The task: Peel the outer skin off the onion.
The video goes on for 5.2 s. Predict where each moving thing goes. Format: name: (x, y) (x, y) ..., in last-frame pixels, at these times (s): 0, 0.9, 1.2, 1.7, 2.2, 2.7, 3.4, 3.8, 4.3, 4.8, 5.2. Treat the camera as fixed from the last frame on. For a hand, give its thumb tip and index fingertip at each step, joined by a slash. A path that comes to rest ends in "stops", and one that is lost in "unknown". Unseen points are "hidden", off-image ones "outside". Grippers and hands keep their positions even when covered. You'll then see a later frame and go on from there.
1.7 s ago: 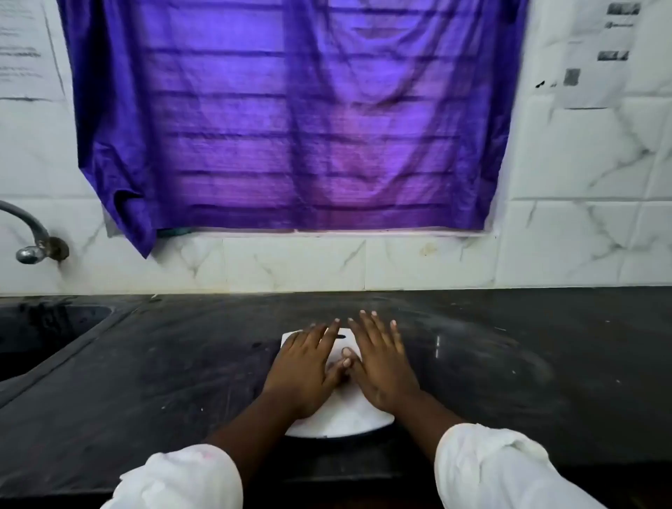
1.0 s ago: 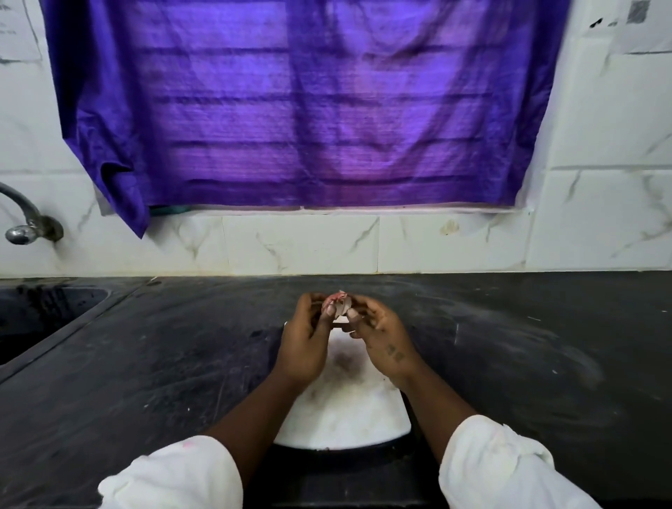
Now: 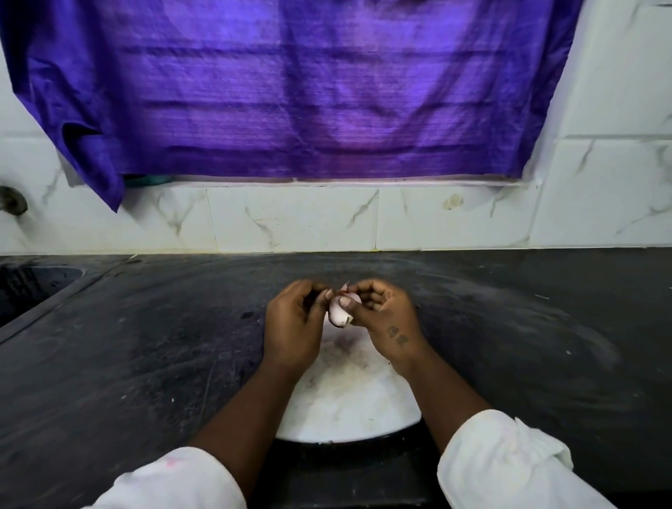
small red onion: (343, 310) (351, 301) (353, 302) (358, 305) (347, 301) (343, 304) (345, 298) (353, 301) (355, 301) (354, 310) (365, 294)
left hand: (325, 293)/(330, 294) (330, 299)/(334, 300) (332, 302)/(337, 306) (339, 311)/(342, 313) (329, 296)/(329, 291) (333, 302)/(337, 300) (331, 300)/(327, 297) (336, 304)/(336, 303) (350, 311)/(345, 283) (347, 308)/(346, 294) (349, 310)/(346, 311)
right hand: (343, 300)/(348, 293) (348, 294)/(353, 284) (352, 296)/(354, 293) (358, 297)/(351, 291) (343, 316)/(347, 292) (345, 302)/(338, 302) (343, 299)/(343, 301) (361, 278)/(345, 296) (356, 289)/(351, 303) (352, 293)/(352, 304) (372, 280)/(362, 287)

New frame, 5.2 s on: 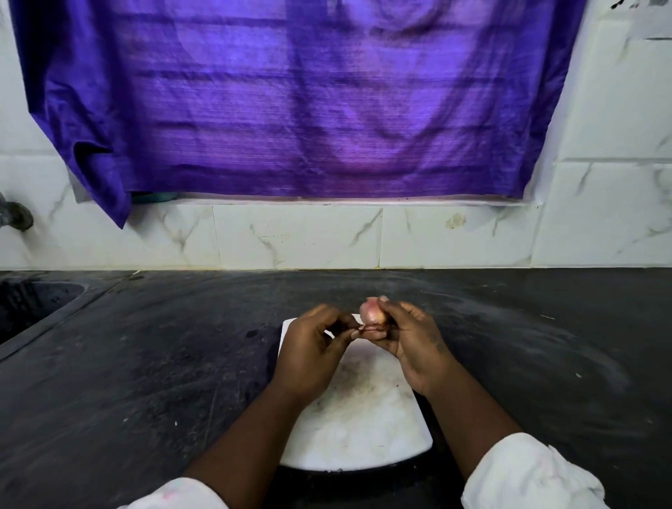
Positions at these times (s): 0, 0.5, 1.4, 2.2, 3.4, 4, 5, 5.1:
small red onion: (373, 314) (380, 313) (352, 324) (364, 312) (380, 309) (364, 319) (374, 317) (374, 317)
reddish onion peel: (368, 331) (357, 337) (355, 353) stops
left hand: (357, 330)/(354, 331) (336, 336)/(338, 338) (339, 317)/(338, 314) (346, 323)/(346, 329) (349, 345)/(350, 347) (355, 330)/(351, 319) (358, 334)/(363, 329) (358, 336)/(364, 333)
right hand: (380, 300)/(369, 307) (385, 297)/(378, 303) (357, 320)/(355, 329) (373, 302)/(361, 312) (385, 298)/(377, 300) (367, 302)/(363, 313) (376, 297)/(374, 306) (379, 297)/(378, 305)

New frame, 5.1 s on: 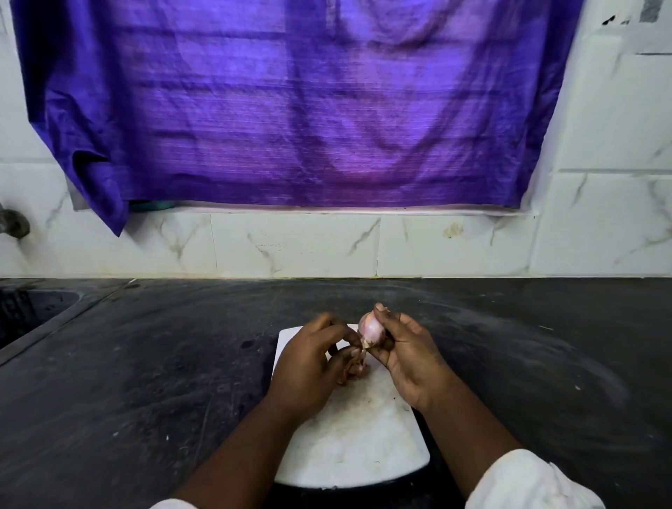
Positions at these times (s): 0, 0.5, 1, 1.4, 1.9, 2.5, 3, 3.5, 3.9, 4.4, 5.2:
small red onion: (371, 329) (383, 318) (364, 324) (359, 330) (356, 330) (367, 321) (359, 322) (351, 329) (348, 337) stops
left hand: (354, 348)/(361, 345) (340, 354)/(346, 350) (342, 350)/(339, 345) (356, 343)/(356, 323) (354, 341)/(348, 328) (349, 343)/(341, 355) (340, 345)/(340, 346) (343, 327)/(346, 323) (339, 331)/(342, 326) (328, 324)/(332, 331) (334, 329)/(335, 332)
right hand: (375, 307)/(374, 316) (395, 299)/(387, 307) (376, 309)/(372, 313) (365, 313)/(364, 320) (364, 313)/(362, 320) (377, 308)/(374, 313) (367, 319)/(359, 307) (350, 340)/(350, 318) (342, 344)/(345, 326) (341, 342)/(343, 327) (348, 339)/(347, 318)

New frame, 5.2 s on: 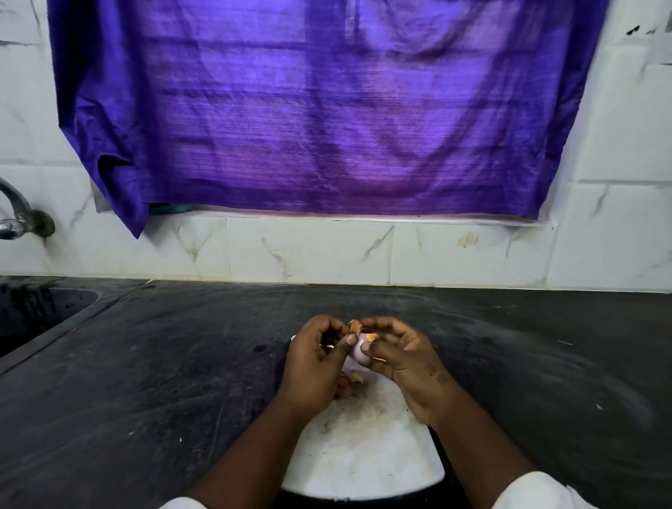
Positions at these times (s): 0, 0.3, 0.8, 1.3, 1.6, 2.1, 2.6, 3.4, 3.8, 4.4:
small red onion: (362, 347) (361, 344) (368, 344) (365, 346) (366, 344) (373, 330) (366, 341) (370, 329) (365, 333) (364, 336)
left hand: (348, 337)/(349, 339) (333, 326)/(338, 326) (344, 342)/(335, 355) (353, 340)/(351, 343) (349, 337)/(348, 346) (342, 330)/(345, 333) (359, 336)/(355, 324) (369, 348)/(351, 361) (365, 332)/(351, 311) (359, 339)/(347, 330)
right hand: (363, 347)/(362, 326) (370, 345)/(363, 322) (374, 340)/(369, 322) (365, 348)/(365, 325) (370, 346)/(367, 321) (382, 334)/(378, 312) (376, 339)/(364, 324) (380, 324)/(371, 322) (370, 333)/(366, 326) (372, 331)/(368, 330)

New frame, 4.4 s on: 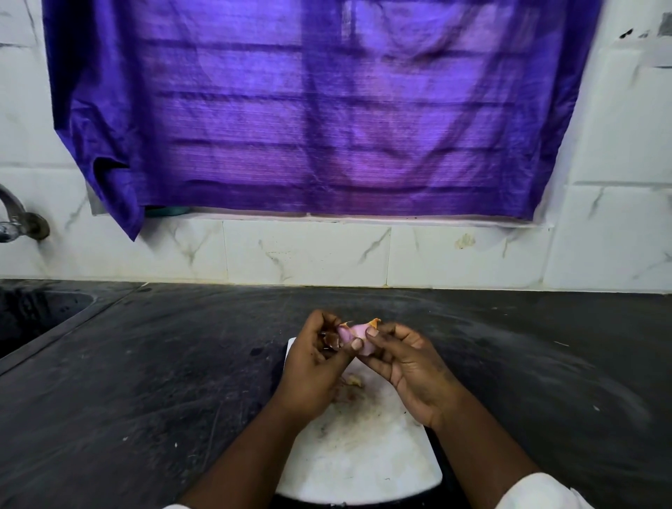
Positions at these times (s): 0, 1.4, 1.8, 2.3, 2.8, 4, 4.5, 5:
left hand: (356, 342)/(344, 332) (366, 352)/(357, 339) (355, 343)/(356, 336) (340, 325)/(348, 342) (335, 329)/(343, 340) (331, 325)/(340, 342) (336, 334)/(339, 324) (348, 333)/(358, 328)
right hand: (369, 333)/(365, 333) (377, 328)/(371, 327) (374, 328)/(365, 331) (375, 332)/(365, 323) (370, 335)/(360, 322) (363, 350)/(358, 331) (375, 334)/(371, 329) (381, 328)/(368, 321)

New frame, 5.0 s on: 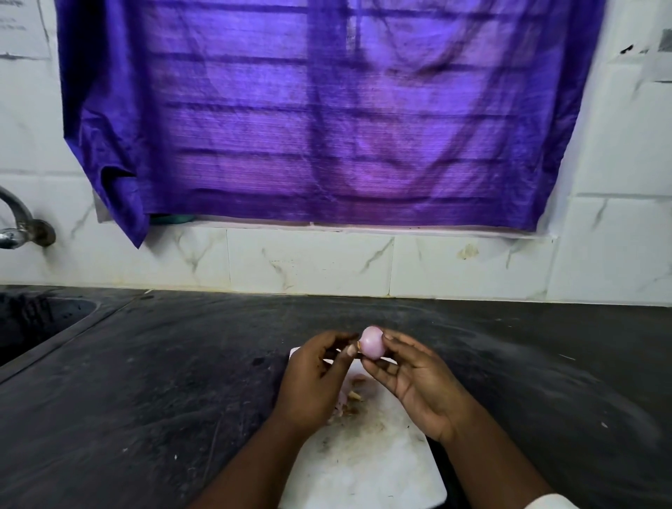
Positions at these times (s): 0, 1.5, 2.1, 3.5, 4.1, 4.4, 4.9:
small red onion: (372, 342) (370, 356) (373, 355) (376, 354) (370, 355) (373, 351) (384, 347)
left hand: (351, 344)/(361, 339) (356, 354)/(347, 310) (359, 361)/(351, 313) (349, 367)/(356, 362) (348, 360)/(352, 337) (348, 350)/(355, 352) (361, 384)/(379, 342)
right hand: (384, 340)/(371, 333) (370, 346)/(357, 348) (369, 356)/(363, 345) (375, 347)/(369, 343) (365, 356)/(364, 342) (368, 353)/(368, 342) (375, 349)/(379, 336)

